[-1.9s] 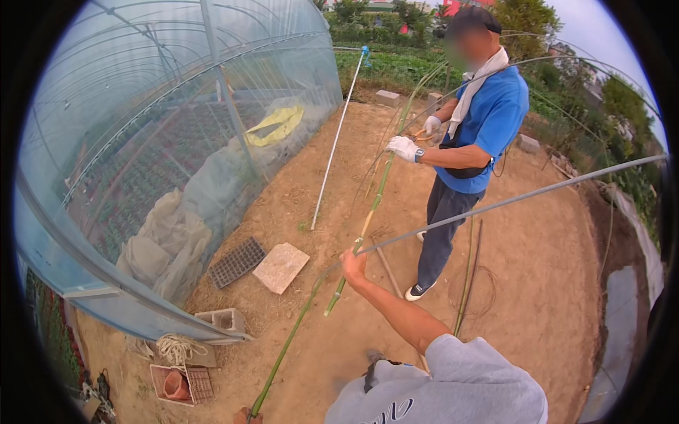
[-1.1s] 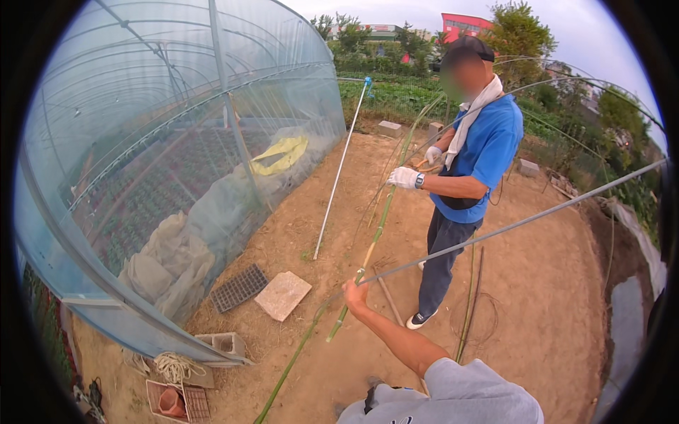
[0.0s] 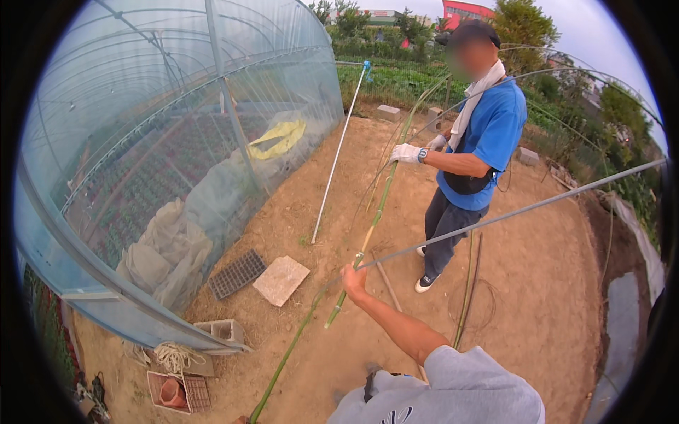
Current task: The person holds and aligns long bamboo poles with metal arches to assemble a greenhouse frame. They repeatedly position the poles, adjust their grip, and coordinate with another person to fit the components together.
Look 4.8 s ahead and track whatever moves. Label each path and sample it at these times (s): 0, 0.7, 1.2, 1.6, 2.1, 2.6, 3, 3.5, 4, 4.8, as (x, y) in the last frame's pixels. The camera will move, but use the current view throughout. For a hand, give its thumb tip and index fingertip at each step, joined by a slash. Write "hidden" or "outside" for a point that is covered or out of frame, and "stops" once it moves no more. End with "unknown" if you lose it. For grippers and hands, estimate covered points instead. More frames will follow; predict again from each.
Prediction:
right hand: (348, 265)/(350, 268) (349, 266)/(350, 268) (348, 266)/(350, 267) (348, 266)/(351, 268) (347, 267)/(351, 268) (347, 283)/(347, 285) (349, 298)/(341, 309) (346, 300)/(338, 309) (360, 293)/(356, 300) (362, 261)/(367, 269)

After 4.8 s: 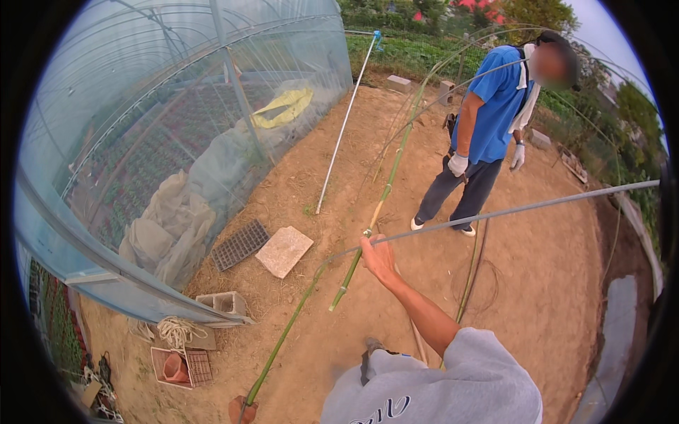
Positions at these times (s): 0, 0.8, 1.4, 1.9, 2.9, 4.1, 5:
right hand: (365, 239)/(370, 247) (360, 244)/(360, 254) (362, 247)/(362, 256) (361, 249)/(365, 256) stops

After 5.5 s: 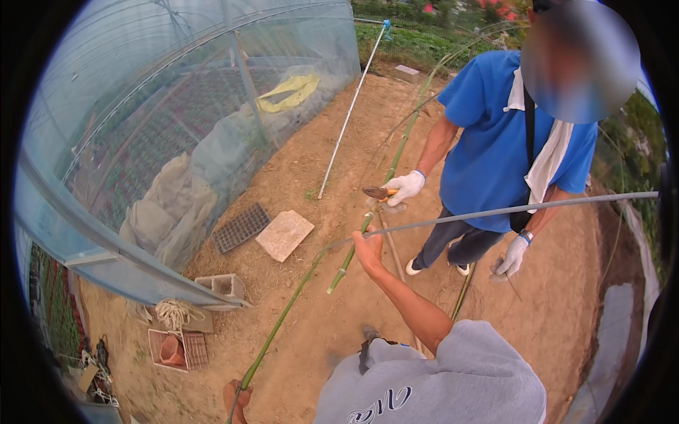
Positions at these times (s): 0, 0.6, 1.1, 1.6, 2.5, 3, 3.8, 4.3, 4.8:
long green bamboo pole: (246, 378) (246, 396) (252, 389) (256, 386) (250, 385) (251, 384) stops
left hand: (251, 391)/(242, 392) (241, 397)/(217, 394) (252, 393)/(238, 388) (260, 379)/(249, 375) (259, 376)/(249, 373) (261, 377)/(250, 373) (258, 384)/(250, 379) stops
right hand: (358, 234)/(360, 235) (367, 220)/(369, 226) (366, 217)/(369, 226) (362, 216)/(366, 222) (345, 227)/(344, 224) (377, 208)/(365, 206) (358, 236)/(358, 241) (348, 265)/(347, 276) (338, 266)/(337, 279)

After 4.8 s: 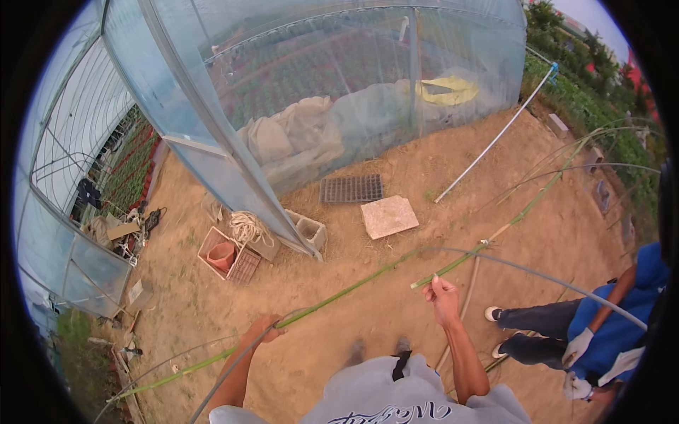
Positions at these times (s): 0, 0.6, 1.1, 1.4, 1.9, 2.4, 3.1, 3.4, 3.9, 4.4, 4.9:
long green bamboo pole: (494, 364) (494, 364) (494, 364) (494, 364) (494, 364) (494, 364) (494, 364) (494, 364) (494, 364) (494, 364) (487, 399)
long green bamboo pole: (281, 323) (279, 324) (282, 323) (279, 320) (279, 315) (277, 307) (366, 280) stops
left hand: (286, 332)/(281, 323) (286, 330)/(280, 325) (283, 331)/(280, 323) (282, 330)/(277, 325) (280, 328)/(275, 325) (278, 328)/(273, 313) (361, 355)/(364, 345) (408, 386)/(409, 383) (390, 406)/(390, 404) (400, 422)/(404, 419) (399, 422)/(403, 420)
right hand: (436, 278)/(427, 289) (432, 270)/(424, 281) (429, 271)/(422, 282) (432, 275)/(423, 286) (431, 325)/(422, 321) (381, 420)/(375, 421) outside outside outside (393, 419)/(394, 419) (398, 415)/(398, 417)

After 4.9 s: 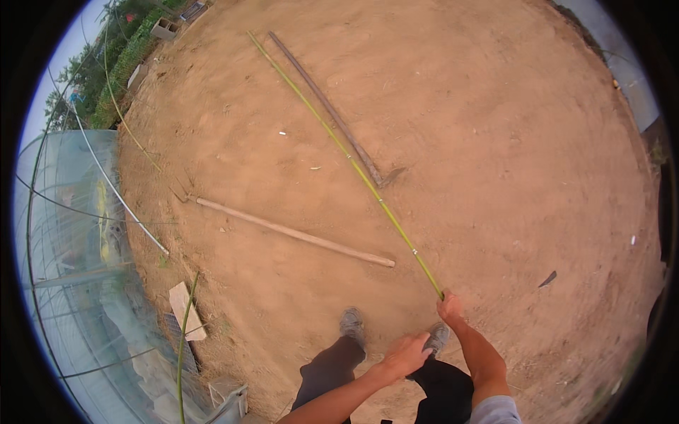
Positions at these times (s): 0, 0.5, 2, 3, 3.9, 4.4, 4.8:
long green bamboo pole: (359, 170) (379, 213) (564, 51) hidden hidden hidden hidden
left hand: (428, 351)/(426, 338) (392, 412)/(392, 404) (549, 68)/(558, 72) unknown
right hand: (439, 301)/(444, 298) (487, 413)/(492, 414) unknown

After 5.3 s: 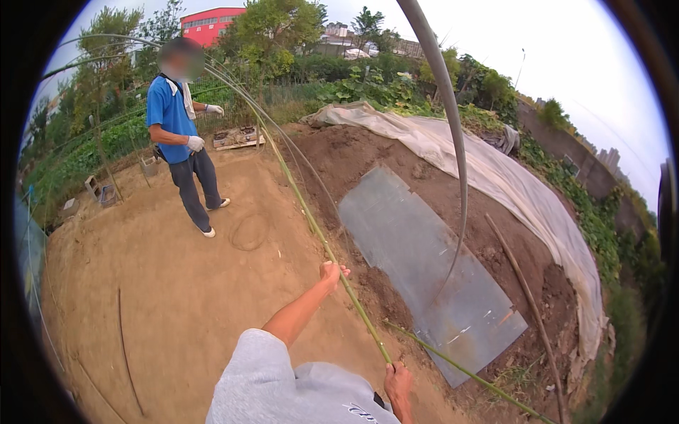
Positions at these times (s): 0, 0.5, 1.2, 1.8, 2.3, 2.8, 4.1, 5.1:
long green bamboo pole: (313, 225) (302, 205) (321, 203) (352, 202) (365, 202) (373, 207) (368, 218) (394, 228)
left hand: (335, 263)/(339, 264) (321, 244)/(326, 246) (343, 242)/(344, 235) (368, 219)/(368, 219) (375, 214)/(374, 213) (383, 220)/(387, 224) (414, 269)/(416, 277) (441, 279)/(451, 285)
right hand: (389, 367)/(391, 369) (365, 347)/(365, 351) (389, 328)/(390, 326) (449, 307)/(450, 306) (466, 290)/(468, 287) (471, 285)/(471, 283) (438, 302)/(436, 309) (451, 289)/(452, 301)

